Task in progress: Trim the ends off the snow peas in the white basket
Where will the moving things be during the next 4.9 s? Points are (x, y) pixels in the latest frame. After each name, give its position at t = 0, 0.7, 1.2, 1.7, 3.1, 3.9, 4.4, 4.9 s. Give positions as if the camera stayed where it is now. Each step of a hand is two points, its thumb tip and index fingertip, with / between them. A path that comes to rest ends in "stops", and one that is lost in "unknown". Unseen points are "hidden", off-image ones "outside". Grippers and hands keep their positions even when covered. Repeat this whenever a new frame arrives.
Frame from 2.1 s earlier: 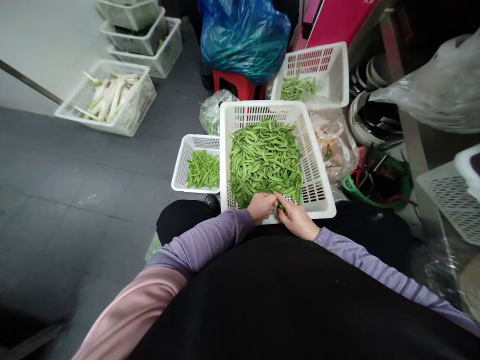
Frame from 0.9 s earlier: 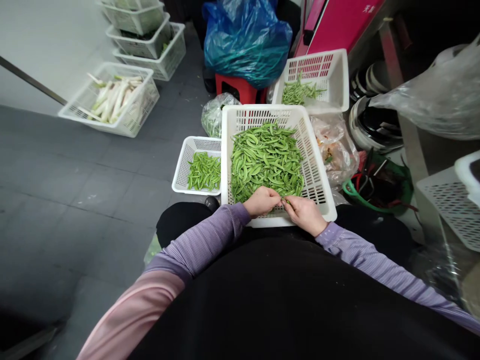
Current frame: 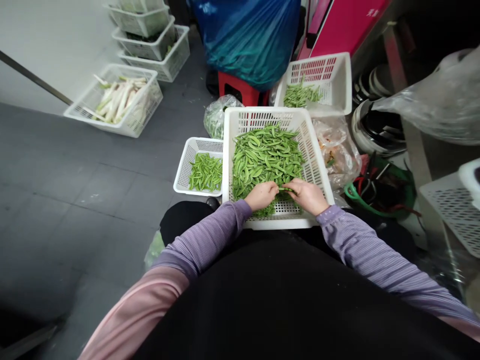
handful of green snow peas: (287, 190) (305, 195) (293, 207) (282, 185) (303, 194) (298, 177) (288, 190) (297, 193)
left hand: (276, 188)/(277, 195) (283, 201)/(286, 198) (284, 205)/(279, 210) (270, 212)/(273, 211) (281, 199)/(284, 205) (268, 213)/(273, 210) (275, 193)/(275, 201) (274, 205)/(274, 210)
right hand: (287, 190)/(283, 187) (298, 190)/(299, 190) (279, 213)/(283, 212) (279, 189)/(277, 185) (294, 189)/(299, 188) (288, 179)/(290, 178) (282, 190)/(281, 189) (284, 195)/(289, 193)

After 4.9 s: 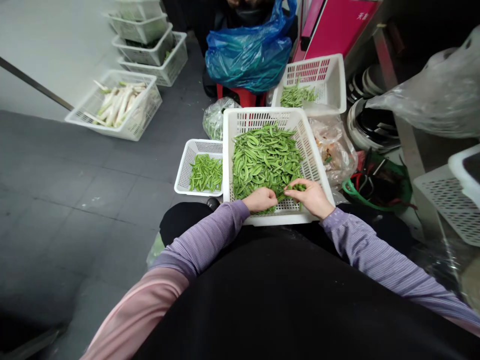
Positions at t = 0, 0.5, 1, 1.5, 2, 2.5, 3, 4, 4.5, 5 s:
handful of green snow peas: (295, 188) (302, 188) (287, 183) (299, 206) (293, 201) (293, 198) (299, 203) (302, 191) (283, 184) (299, 186)
left hand: (274, 201)/(274, 207) (279, 198)/(281, 201) (274, 185)/(274, 189) (263, 209)/(262, 207) (270, 197)/(267, 202) (280, 197)/(282, 203) (277, 199)/(280, 201) (279, 191)/(276, 197) (272, 209)/(273, 211) (284, 197)/(283, 197)
right hand: (284, 191)/(288, 189) (291, 185)/(295, 182) (273, 191)/(279, 189) (286, 201)/(288, 199) (280, 205)/(284, 202) (285, 203)/(286, 199) (283, 195)/(291, 195) (301, 172)/(304, 181) (282, 191)/(279, 193) (291, 183)/(296, 182)

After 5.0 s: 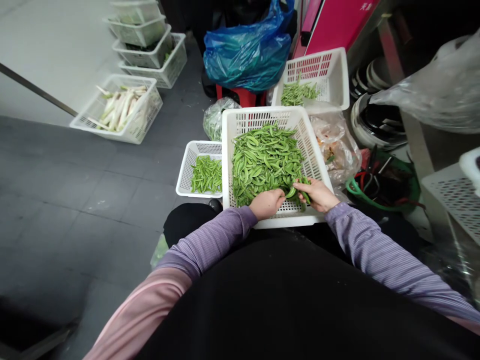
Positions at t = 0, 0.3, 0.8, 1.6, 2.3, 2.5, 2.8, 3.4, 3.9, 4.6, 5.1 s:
handful of green snow peas: (300, 188) (298, 194) (307, 212) (323, 173) (294, 190) (299, 197) (300, 199) (309, 200) (290, 205) (292, 174) hidden
left hand: (284, 199)/(284, 199) (286, 207)/(283, 210) (275, 203)/(281, 192) (272, 205)/(273, 208) (275, 204)/(277, 207) (280, 201)/(283, 206) (281, 201)/(283, 207) (277, 206)/(278, 197) (276, 211)/(270, 213) (267, 207)/(269, 202) (269, 212)/(268, 212)
right hand: (291, 184)/(297, 183) (284, 191)/(291, 190) (293, 207)/(294, 205) (313, 165)/(315, 166) (293, 194)/(291, 193) (293, 199)/(289, 198) (292, 203)/(289, 202) (298, 193)/(301, 192) (293, 207)/(285, 203) (289, 160)/(287, 160) (195, 137)/(199, 139)

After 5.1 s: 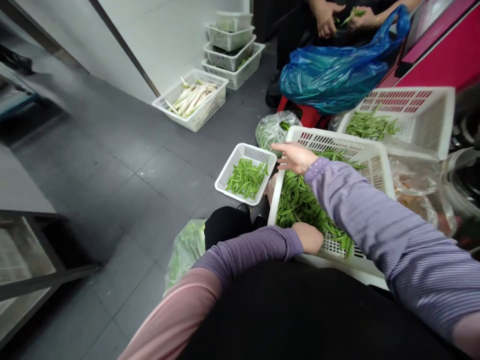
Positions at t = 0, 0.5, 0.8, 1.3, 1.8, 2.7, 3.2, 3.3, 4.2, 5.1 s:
handful of green snow peas: hidden hidden (340, 227) (352, 244) (359, 263) (334, 236) (326, 228) (326, 227) (353, 245) (380, 239)
left hand: (317, 245)/(312, 244) (318, 245)/(314, 243) (327, 239)/(319, 239) (346, 248)/(336, 247) (324, 231)/(318, 229) (320, 245)/(316, 246) (317, 243)/(312, 243) (316, 241)/(312, 242) (336, 229)/(339, 235) (325, 244)/(330, 242)

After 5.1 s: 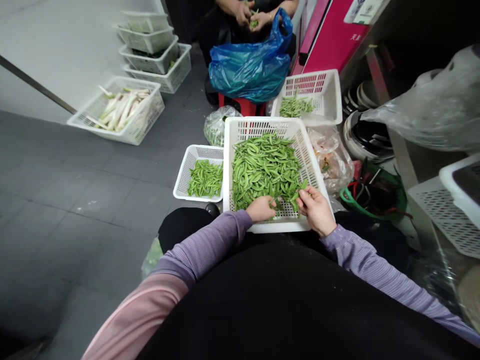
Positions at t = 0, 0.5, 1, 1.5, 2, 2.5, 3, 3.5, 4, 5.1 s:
handful of green snow peas: (301, 193) (286, 204) (300, 201) (283, 206) (288, 205) (300, 217) (286, 210) (285, 203) (294, 203) (302, 214)
left hand: (274, 212)/(277, 210) (281, 207)/(278, 214) (278, 211)/(279, 216) (279, 211)/(285, 203) (284, 213)/(280, 216) (272, 205)/(276, 198) (283, 212)/(279, 220) (265, 215)/(268, 212) (274, 212)/(274, 215) (266, 197)/(268, 195)
right hand: (297, 191)/(302, 195) (288, 203)/(287, 203) (304, 181)/(304, 186) (280, 201)/(282, 203) (284, 195)/(285, 200) (290, 210)/(290, 214) (284, 212)/(285, 217) (284, 202)/(284, 204) (284, 199)/(289, 199) (290, 212)/(293, 215)

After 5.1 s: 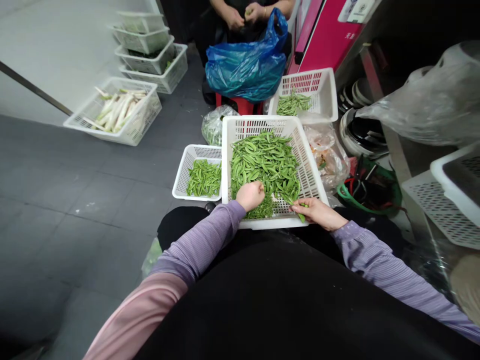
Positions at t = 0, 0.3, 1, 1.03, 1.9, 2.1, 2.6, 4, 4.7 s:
handful of green snow peas: (299, 210) (289, 214) (291, 182) (286, 184) (296, 199) (310, 191) (285, 210) (292, 193) (296, 209)
left hand: (264, 194)/(266, 192) (283, 215)/(279, 216) (270, 213)/(274, 209) (270, 213)/(274, 211) (272, 207)/(273, 211) (266, 211)/(271, 204) (278, 213)/(273, 219) (282, 203)/(280, 207) (282, 208)/(284, 203)
right hand: (288, 208)/(291, 211) (285, 214)/(287, 220) (286, 181)/(288, 182) (284, 184)/(286, 184) (290, 197)/(287, 196) (300, 189)/(300, 191) (287, 207)/(286, 206) (282, 189)/(287, 190) (284, 208)/(287, 213)

